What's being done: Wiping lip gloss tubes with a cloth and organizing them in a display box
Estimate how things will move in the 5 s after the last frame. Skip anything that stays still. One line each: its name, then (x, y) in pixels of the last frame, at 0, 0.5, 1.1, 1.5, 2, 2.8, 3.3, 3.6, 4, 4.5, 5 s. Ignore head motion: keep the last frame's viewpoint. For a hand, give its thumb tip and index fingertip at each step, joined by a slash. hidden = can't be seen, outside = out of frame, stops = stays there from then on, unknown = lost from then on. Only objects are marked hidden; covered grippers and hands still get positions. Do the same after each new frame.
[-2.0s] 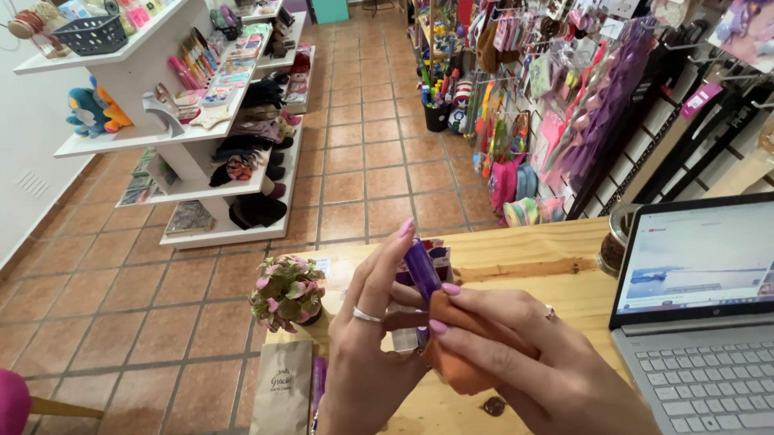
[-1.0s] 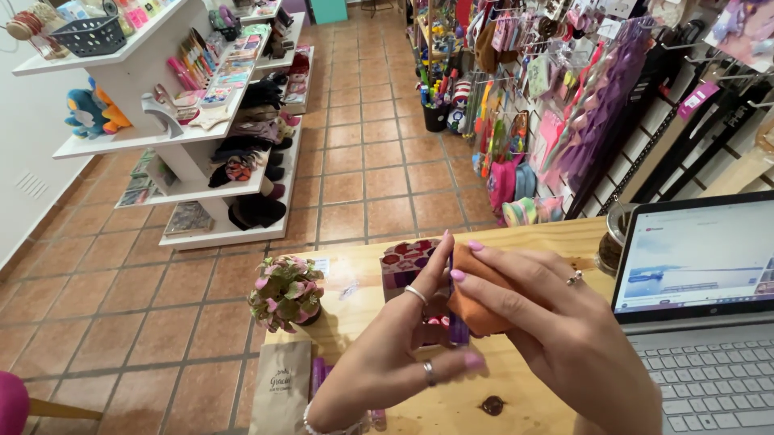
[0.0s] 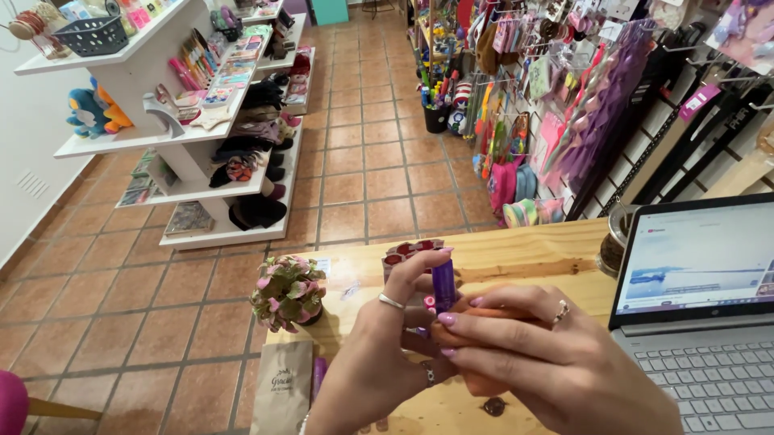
purple lip gloss tube: (445, 302) (440, 299) (453, 313) (433, 301) (457, 321) (463, 331) (438, 297) (430, 290) (435, 297) (441, 315) (455, 327)
orange cloth: (486, 348) (484, 337) (499, 306) (507, 314) (492, 340) (491, 330) (476, 337) (473, 338) (479, 343) (481, 346) (490, 332)
left hand: (463, 364)/(451, 262) (458, 366)/(437, 248) (473, 367)/(460, 279) (443, 319)/(437, 273) (461, 338)/(459, 270) (465, 346)/(467, 258) (440, 333)/(430, 243) (426, 320)/(410, 238) (418, 305)/(427, 245) (429, 311)/(451, 269) (471, 364)/(461, 261)
right hand: (479, 378)/(446, 347) (476, 375)/(452, 335) (498, 315)/(480, 290) (510, 327)/(489, 301) (483, 368)/(461, 338) (483, 357)/(458, 316) (478, 367)/(451, 333) (472, 370)/(449, 335) (476, 375)/(450, 343) (471, 378)/(452, 344) (489, 360)/(461, 312)

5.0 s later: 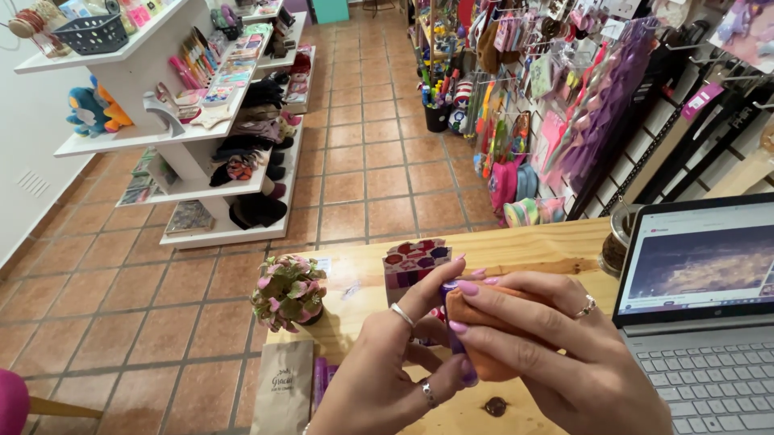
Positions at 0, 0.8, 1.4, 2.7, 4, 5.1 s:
purple lip gloss tube: (456, 326) (456, 327) (450, 321) (402, 277) (432, 287) (465, 304)
orange cloth: (491, 331) (498, 333) (497, 342) (479, 328) (475, 324) (514, 310)
left hand: (472, 364)/(462, 260) (459, 345)/(473, 273) (449, 311)/(467, 283) (389, 283)/(379, 226) (429, 306)/(413, 230) (455, 316)/(478, 277)
right hand: (490, 359)/(462, 311) (489, 358)/(468, 310) (484, 367)/(461, 324) (466, 351)/(445, 330) (485, 350)/(453, 318) (524, 332)/(499, 295)

